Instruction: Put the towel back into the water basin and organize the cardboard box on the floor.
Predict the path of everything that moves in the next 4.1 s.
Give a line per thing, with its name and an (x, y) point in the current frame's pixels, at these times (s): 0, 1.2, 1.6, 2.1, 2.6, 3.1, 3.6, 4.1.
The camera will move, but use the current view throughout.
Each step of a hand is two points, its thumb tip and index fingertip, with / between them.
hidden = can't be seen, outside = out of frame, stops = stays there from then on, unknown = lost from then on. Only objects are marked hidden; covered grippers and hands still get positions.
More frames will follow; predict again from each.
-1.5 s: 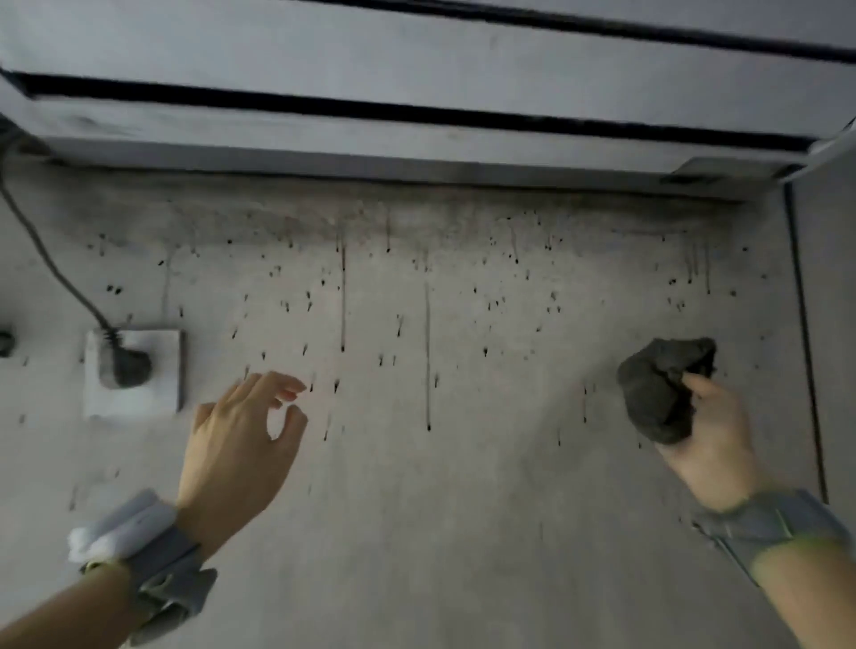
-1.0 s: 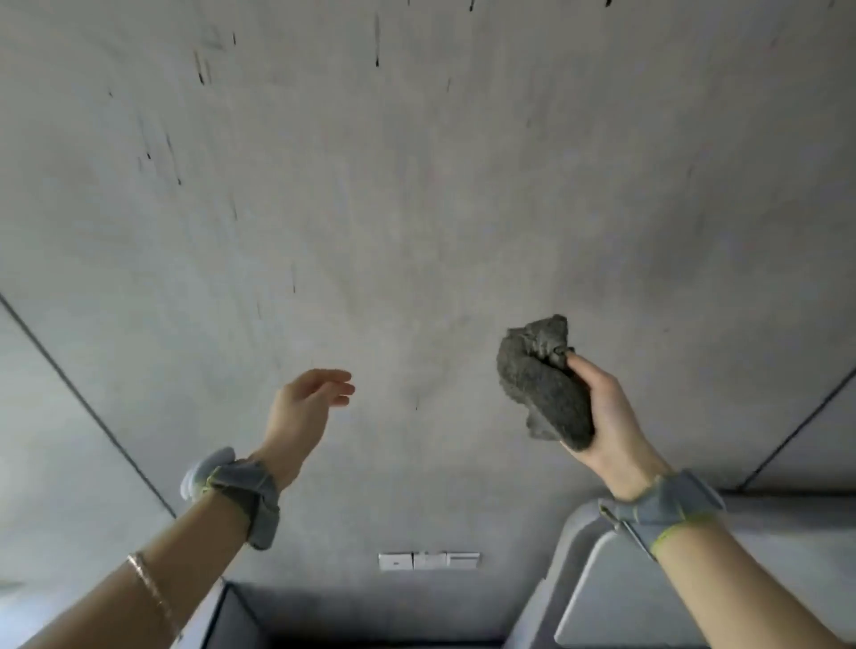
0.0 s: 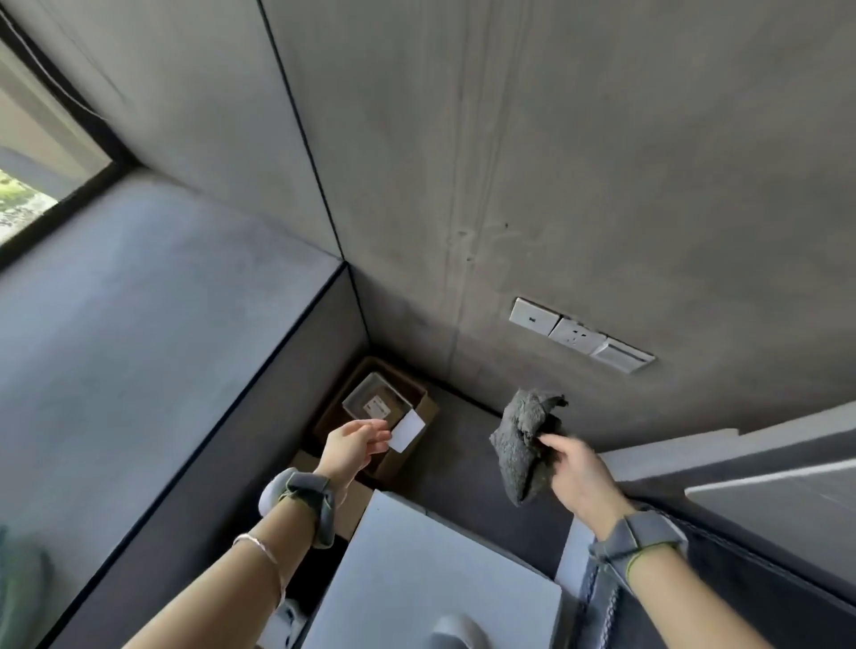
gray towel: (523, 444) outside outside outside stops
large cardboard box with black bag and white foam: (314, 555) (314, 555) (314, 555) (314, 555) (308, 553) (309, 536) (268, 609) outside
left hand: (373, 427)/(389, 428) outside outside outside (221, 601)/(223, 592) (236, 604)/(221, 601) outside outside
right hand: (544, 449)/(529, 431) outside outside outside (273, 623)/(268, 639) (288, 627)/(311, 631) outside outside

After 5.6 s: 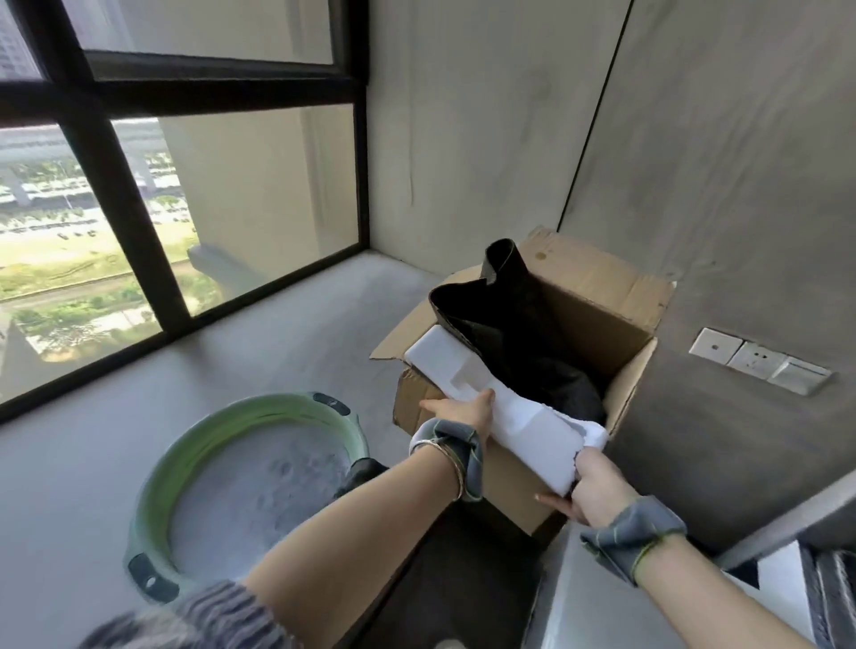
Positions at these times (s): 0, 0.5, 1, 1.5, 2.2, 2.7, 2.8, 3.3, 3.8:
large cardboard box with black bag and white foam: (528, 375) (434, 314) (397, 264) (389, 257) (396, 268) stops
cardboard box holding a small white box: (522, 477) (522, 477) (522, 477) (522, 477) (522, 477) (522, 477) (519, 474) (520, 476) (539, 447)
left hand: (487, 387)/(424, 404) (412, 280)/(388, 319) (383, 247)/(373, 260) (372, 257)/(361, 262) (505, 427)/(499, 433) (509, 490)/(493, 506) (504, 492)/(491, 502) (499, 496)/(493, 500) (514, 462)/(510, 465)
right hand: (567, 453)/(557, 463) (464, 309)/(455, 326) unknown

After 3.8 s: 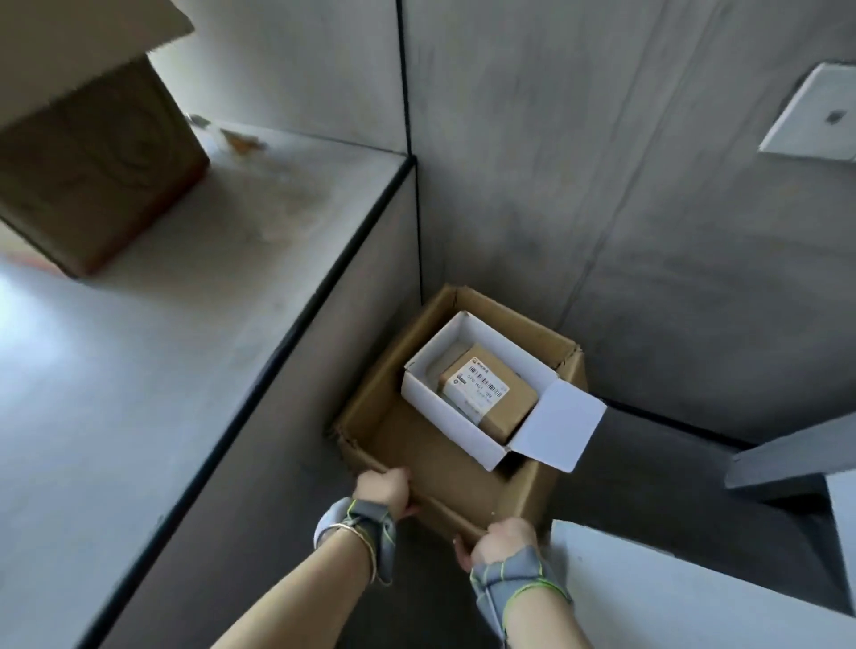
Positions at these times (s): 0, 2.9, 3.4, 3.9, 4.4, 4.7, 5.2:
cardboard box holding a small white box: (461, 412) outside outside stops
left hand: (409, 474)/(405, 476) outside unknown
right hand: (467, 518)/(468, 529) outside unknown

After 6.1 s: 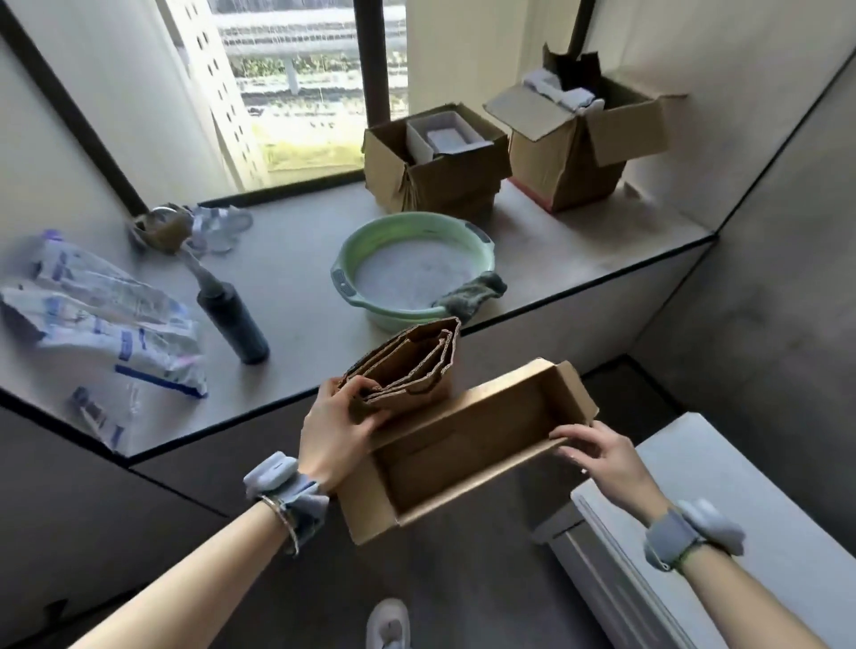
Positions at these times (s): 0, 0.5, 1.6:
long narrow cardboard box: (468, 444) (406, 229) (339, 168)
folded brown cardboard: (405, 368) (287, 200) (287, 196)
left hand: (393, 417)/(384, 394) (279, 218)/(261, 211) (300, 202)/(287, 208)
right hand: (557, 458)/(545, 445) (496, 265)/(483, 249) (359, 202)/(355, 211)

